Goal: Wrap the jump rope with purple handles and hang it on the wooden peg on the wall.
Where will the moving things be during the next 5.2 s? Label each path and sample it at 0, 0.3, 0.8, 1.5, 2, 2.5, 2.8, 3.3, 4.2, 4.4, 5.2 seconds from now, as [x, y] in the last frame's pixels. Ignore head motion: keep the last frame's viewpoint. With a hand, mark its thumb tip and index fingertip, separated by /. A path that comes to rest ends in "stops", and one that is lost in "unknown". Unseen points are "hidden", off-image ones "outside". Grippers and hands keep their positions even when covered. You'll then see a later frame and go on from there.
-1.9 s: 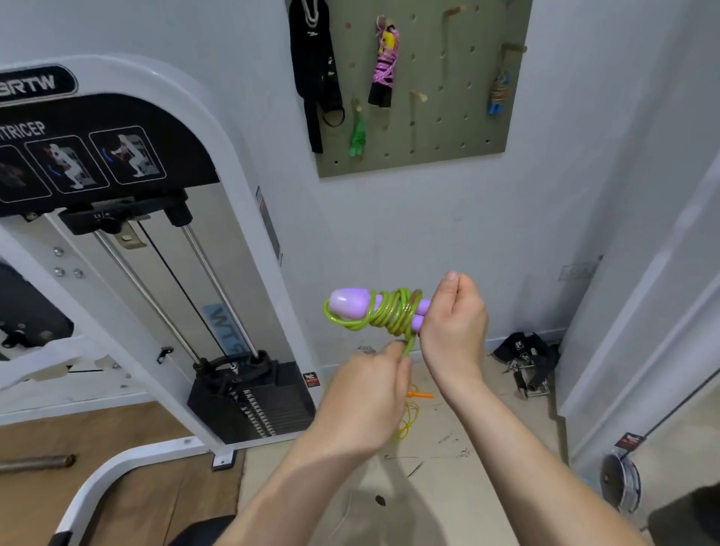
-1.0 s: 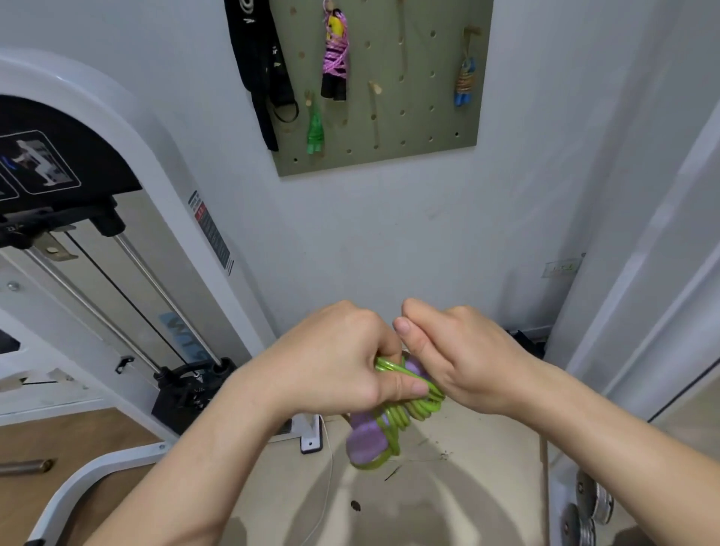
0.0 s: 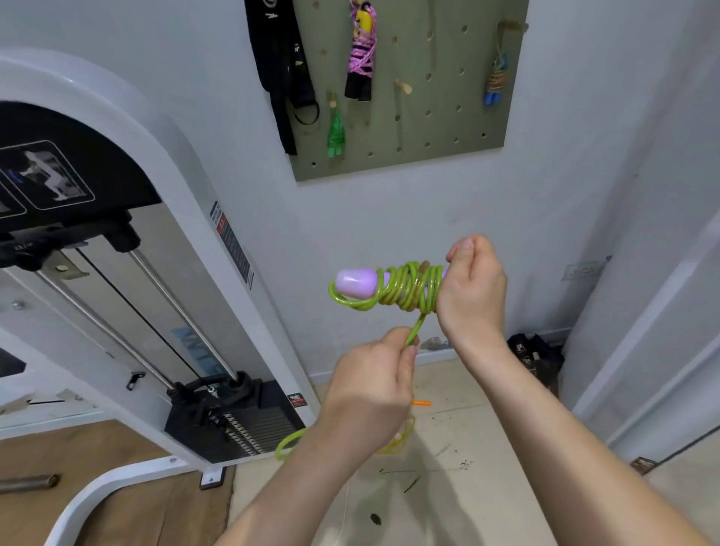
green jump rope with purple handles: [403, 287] [379, 327] [326, 364] [345, 311] [336, 344] [349, 320] [343, 316] [324, 336] [303, 357] [312, 350] [316, 348]
left hand: [415, 338]/[419, 344] [380, 336]/[361, 327] [334, 359]/[323, 343] [352, 333]/[349, 337] [338, 351]/[350, 357] [318, 333]/[328, 327] [305, 349]/[322, 332] [311, 383]/[331, 366] [290, 318]/[277, 324] [281, 323]/[293, 325] [280, 339]/[274, 330]
right hand: [468, 240]/[448, 256] [409, 270]/[415, 279] [343, 281]/[352, 303] [425, 285]/[400, 293] [327, 302]/[327, 317] [335, 318]/[331, 314] [320, 327]/[333, 308] [317, 350]/[330, 317] [274, 383]/[303, 351] [283, 376]/[301, 347] [293, 382]/[322, 354]

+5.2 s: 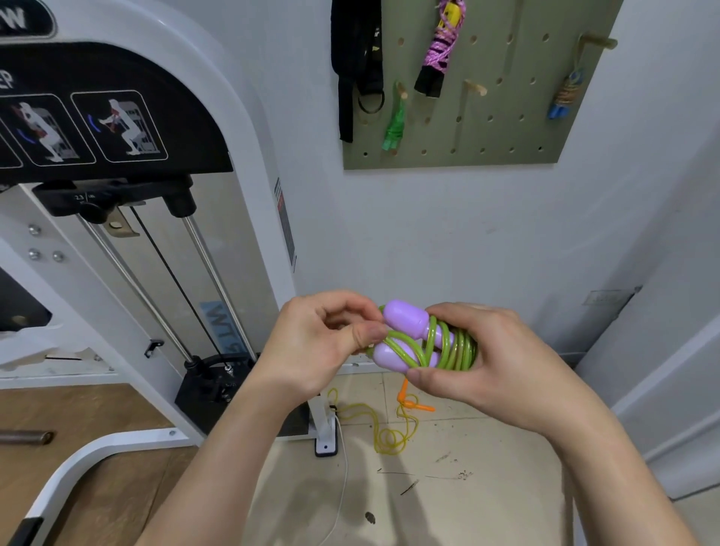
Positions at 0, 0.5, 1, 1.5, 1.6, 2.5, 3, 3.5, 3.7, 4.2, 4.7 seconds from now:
green jump rope with purple handles: [428, 342] [422, 349] [449, 366] [473, 366] [469, 374] [466, 377] [425, 327] [405, 357] [398, 347] [403, 352] [405, 339]
left hand: [384, 328]/[383, 318] [375, 319]/[373, 329] [412, 317]/[423, 325] [465, 326]/[454, 314] [455, 319]/[449, 319] [436, 326]/[419, 337] [392, 300]/[384, 312] [380, 319]/[373, 337] [368, 301]/[381, 299] [390, 290]/[393, 297] [384, 317]/[370, 304]
right hand: [408, 375]/[428, 349] [402, 388]/[403, 351] [457, 363]/[419, 330] [489, 333]/[414, 342] [486, 334]/[416, 338] [463, 295]/[421, 317] [385, 326]/[398, 283] [374, 307]/[388, 303] [365, 301]/[380, 287] [389, 294]/[378, 286] [393, 335]/[394, 282]

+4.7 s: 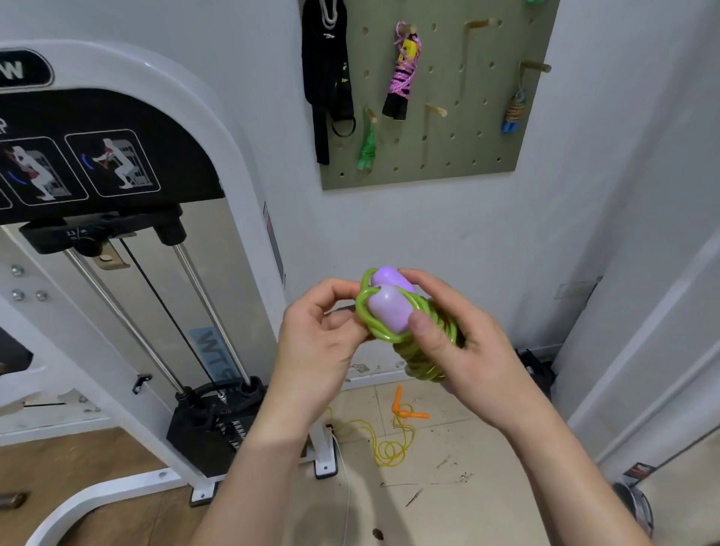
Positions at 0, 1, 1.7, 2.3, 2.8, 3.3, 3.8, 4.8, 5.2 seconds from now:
green jump rope with purple handles: [407, 324] [400, 394] [387, 368] [390, 384] [397, 394] [377, 397] [378, 382] [374, 412] [377, 370]
left hand: [386, 309]/[373, 299] [379, 368]/[375, 368] [366, 340]/[354, 345] [377, 391]/[374, 399] [386, 407]/[377, 402] [375, 406]/[372, 393] [375, 390]/[373, 381] [378, 418]/[356, 410] [384, 406]/[355, 406]
right hand: [400, 318]/[393, 277] [387, 336]/[373, 354] [386, 340]/[372, 310] [397, 402]/[362, 325] [396, 407]/[363, 353] [383, 403]/[360, 361] [380, 381]/[369, 345] [363, 425]/[339, 360] [389, 416]/[350, 331]

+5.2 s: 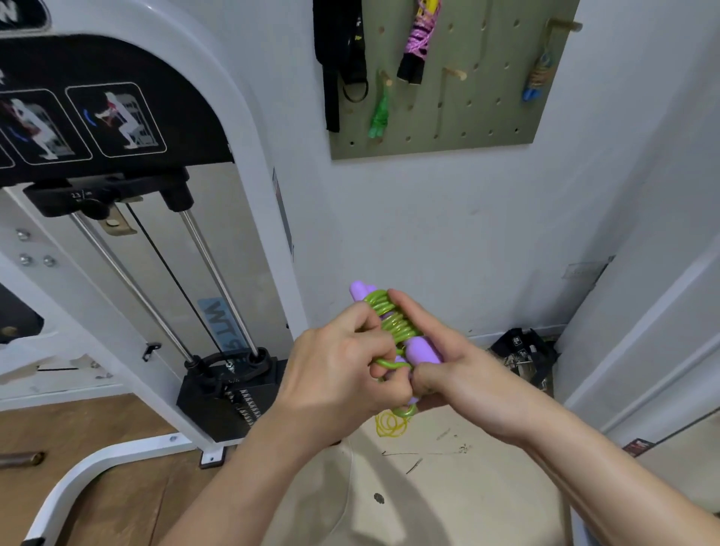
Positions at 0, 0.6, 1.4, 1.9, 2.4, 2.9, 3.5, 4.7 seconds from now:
green jump rope with purple handles: [396, 335] [403, 344] [434, 283] [530, 228] [548, 178] outside outside [524, 1]
left hand: [402, 371]/[373, 371] [409, 373]/[379, 360] [418, 283]/[394, 297] [518, 247]/[506, 241] [541, 175]/[520, 183] outside outside outside
right hand: [408, 381]/[371, 294] [398, 374]/[368, 290] [453, 285]/[442, 250] [523, 235]/[512, 205] [546, 172]/[531, 158] outside outside outside

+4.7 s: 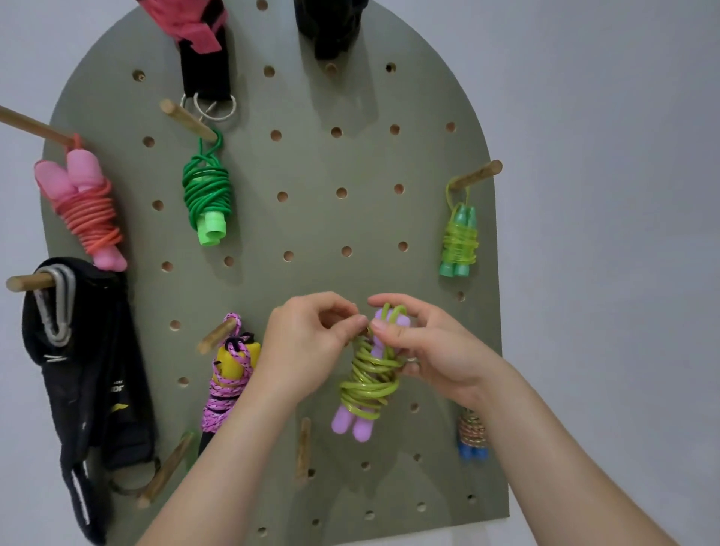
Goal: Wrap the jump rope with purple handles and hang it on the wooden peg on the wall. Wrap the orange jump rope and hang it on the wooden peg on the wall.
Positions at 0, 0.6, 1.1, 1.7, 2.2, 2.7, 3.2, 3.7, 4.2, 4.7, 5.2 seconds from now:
green jump rope with purple handles: [374, 371] [359, 354] [355, 339] [360, 341] [345, 355] stops
left hand: [362, 314]/[359, 318] [352, 299]/[357, 302] [354, 341]/[355, 302] [376, 379]/[347, 308] [225, 455]/[245, 449] outside outside outside outside outside unknown
right hand: [363, 329]/[361, 304] [368, 305]/[374, 305] [366, 305]/[378, 310] [366, 343]/[366, 314] [352, 416]/[341, 396] outside outside outside outside outside unknown

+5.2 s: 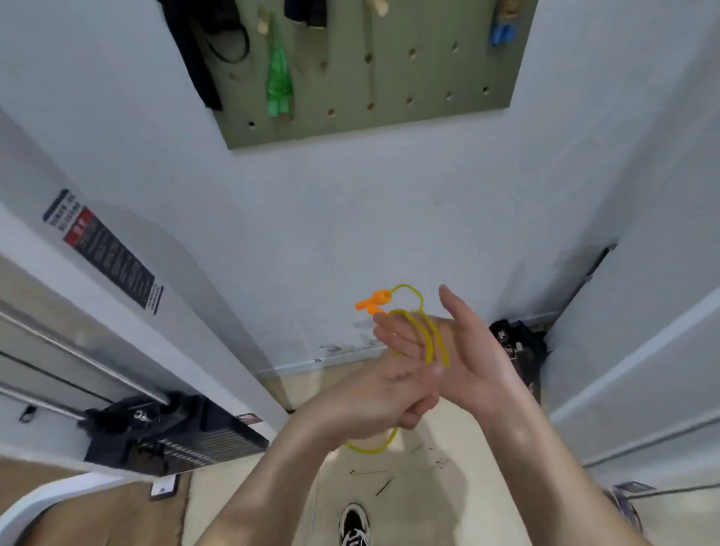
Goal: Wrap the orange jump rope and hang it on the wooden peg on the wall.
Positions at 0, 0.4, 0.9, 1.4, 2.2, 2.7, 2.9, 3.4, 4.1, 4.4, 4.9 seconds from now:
yellow jump rope with orange handles: [405, 321] [403, 340] [215, 321] [208, 487] [83, 530] [131, 522] [167, 460] outside outside outside outside
left hand: [441, 354]/[418, 395] [412, 466]/[434, 474] [151, 324]/[195, 347] outside unknown
right hand: [434, 292]/[387, 316] [403, 287]/[377, 276] outside unknown

